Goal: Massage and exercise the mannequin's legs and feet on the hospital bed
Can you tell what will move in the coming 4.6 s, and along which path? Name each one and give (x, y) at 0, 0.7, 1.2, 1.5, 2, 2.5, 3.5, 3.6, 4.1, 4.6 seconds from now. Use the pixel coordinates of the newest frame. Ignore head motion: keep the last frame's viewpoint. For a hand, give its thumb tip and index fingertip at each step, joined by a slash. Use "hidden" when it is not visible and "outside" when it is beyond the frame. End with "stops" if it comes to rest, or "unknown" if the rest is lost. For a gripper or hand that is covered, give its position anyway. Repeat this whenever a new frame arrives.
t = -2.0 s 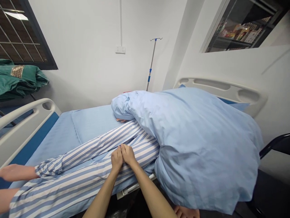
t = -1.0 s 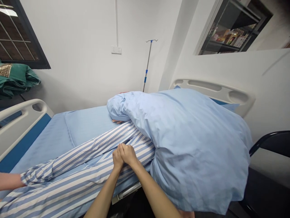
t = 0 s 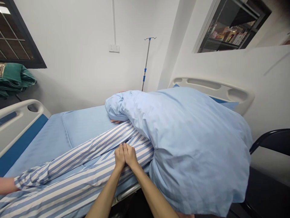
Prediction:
left hand: (121, 144)/(125, 152) (126, 140)/(128, 150) (127, 141)/(133, 148) (130, 142)/(134, 149) (132, 137)/(136, 146) (134, 139)/(139, 146) (137, 138)/(142, 146) (138, 138)/(142, 147) (72, 155)/(71, 167) (34, 181)/(39, 187)
right hand: (124, 143)/(123, 150) (130, 141)/(129, 149) (130, 140)/(129, 146) (132, 140)/(130, 147) (137, 138)/(136, 145) (137, 138)/(136, 144) (140, 137)/(139, 142) (141, 138)/(138, 142) (140, 140)/(140, 142) (139, 140)/(140, 142)

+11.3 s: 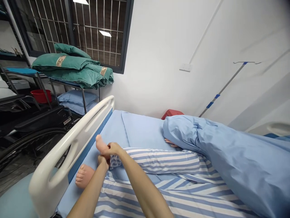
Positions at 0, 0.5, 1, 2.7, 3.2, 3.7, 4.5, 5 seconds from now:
mannequin leg in striped pajamas: (156, 206) (156, 206) (156, 206) (158, 209) (153, 197) (229, 165) (174, 215) (160, 217)
mannequin leg in striped pajamas: (152, 161) (152, 162) (150, 162) (146, 159) stops
right hand: (103, 154)/(107, 151) (103, 141)/(103, 145) (106, 144)/(107, 141) (94, 196)/(99, 176) (93, 192)/(101, 168) outside/(241, 83) (100, 191)/(107, 161) (89, 212)/(95, 187)

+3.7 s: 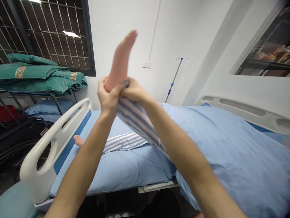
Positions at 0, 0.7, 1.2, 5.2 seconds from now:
mannequin leg in striped pajamas: (138, 121) (121, 155) (123, 167) (119, 163)
left hand: (124, 83)/(111, 75) (80, 146)/(79, 143) unknown
right hand: (116, 87)/(114, 85) (75, 157)/(79, 141) (75, 180)/(78, 166) (71, 169)/(78, 154)

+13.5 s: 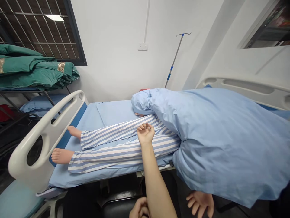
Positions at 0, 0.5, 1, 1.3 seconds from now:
right hand: (148, 124)/(148, 125) (125, 134)/(124, 134) (126, 137)/(124, 137) (127, 137)/(125, 136)

